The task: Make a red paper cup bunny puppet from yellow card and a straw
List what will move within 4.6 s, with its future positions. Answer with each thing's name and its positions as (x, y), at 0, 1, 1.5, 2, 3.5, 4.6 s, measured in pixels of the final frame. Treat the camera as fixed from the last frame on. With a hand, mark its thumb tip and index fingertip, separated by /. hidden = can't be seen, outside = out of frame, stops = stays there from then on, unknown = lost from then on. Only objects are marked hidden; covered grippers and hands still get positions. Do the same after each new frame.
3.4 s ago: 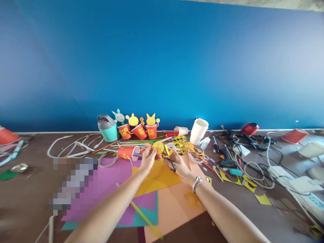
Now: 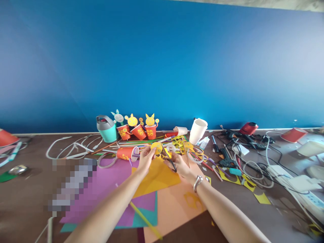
black-handled scissors: (171, 160) (171, 161) (171, 160) (170, 160) (169, 161) (183, 154)
small yellow bunny-head cutout: (157, 148) (158, 148) (158, 148) (157, 148) (155, 148) (182, 163)
left hand: (156, 148)/(156, 152) (161, 151)/(158, 154) (161, 150)/(158, 154) (159, 150)/(158, 152) (155, 149)/(155, 151) (162, 163)/(166, 158)
right hand: (164, 163)/(163, 158) (164, 163)/(163, 154) (164, 163)/(164, 154) (164, 163)/(164, 155) (163, 164)/(162, 161) (186, 156)/(183, 154)

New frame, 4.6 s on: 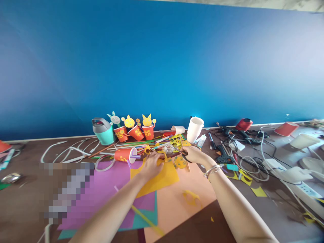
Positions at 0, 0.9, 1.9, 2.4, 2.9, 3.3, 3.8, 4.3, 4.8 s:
black-handled scissors: (181, 153) (196, 134) (168, 155) stops
large yellow card sheet: (156, 176) (163, 132) (143, 132) stops
left hand: (161, 162)/(165, 157) (163, 162)/(164, 165) (149, 146)/(144, 144) (150, 147)/(145, 143) (151, 147)/(145, 141) (151, 147)/(145, 141) (151, 147)/(146, 143) stops
right hand: (184, 154)/(181, 153) (187, 137)/(189, 132) (162, 159)/(162, 158) (162, 158)/(163, 158) (162, 158)/(164, 158) (162, 157)/(165, 159) (163, 157)/(166, 160) (163, 157)/(169, 162) (163, 157)/(168, 161)

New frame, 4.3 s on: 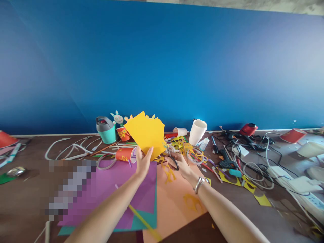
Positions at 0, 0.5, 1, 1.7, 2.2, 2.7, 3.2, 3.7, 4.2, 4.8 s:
black-handled scissors: (171, 157) (171, 157) (170, 157) (170, 157) (170, 157) (170, 158) (169, 159) (169, 161) stops
right hand: (165, 159)/(170, 164) (165, 159)/(170, 163) (165, 161)/(170, 165) (166, 163)/(168, 166) (166, 164)/(168, 167) (166, 165)/(168, 168) (166, 166)/(168, 169) (170, 167)/(169, 170) (168, 171)/(169, 171) (169, 171)/(169, 171)

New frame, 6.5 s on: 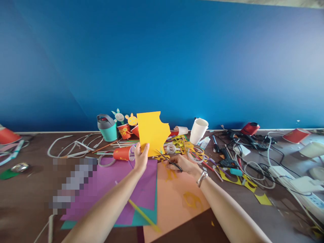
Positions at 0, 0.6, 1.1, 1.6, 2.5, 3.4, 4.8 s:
right hand: (171, 168)/(170, 169) (169, 168)/(168, 169) (168, 168)/(170, 169) (167, 166)/(168, 167) (167, 165)/(167, 166) stops

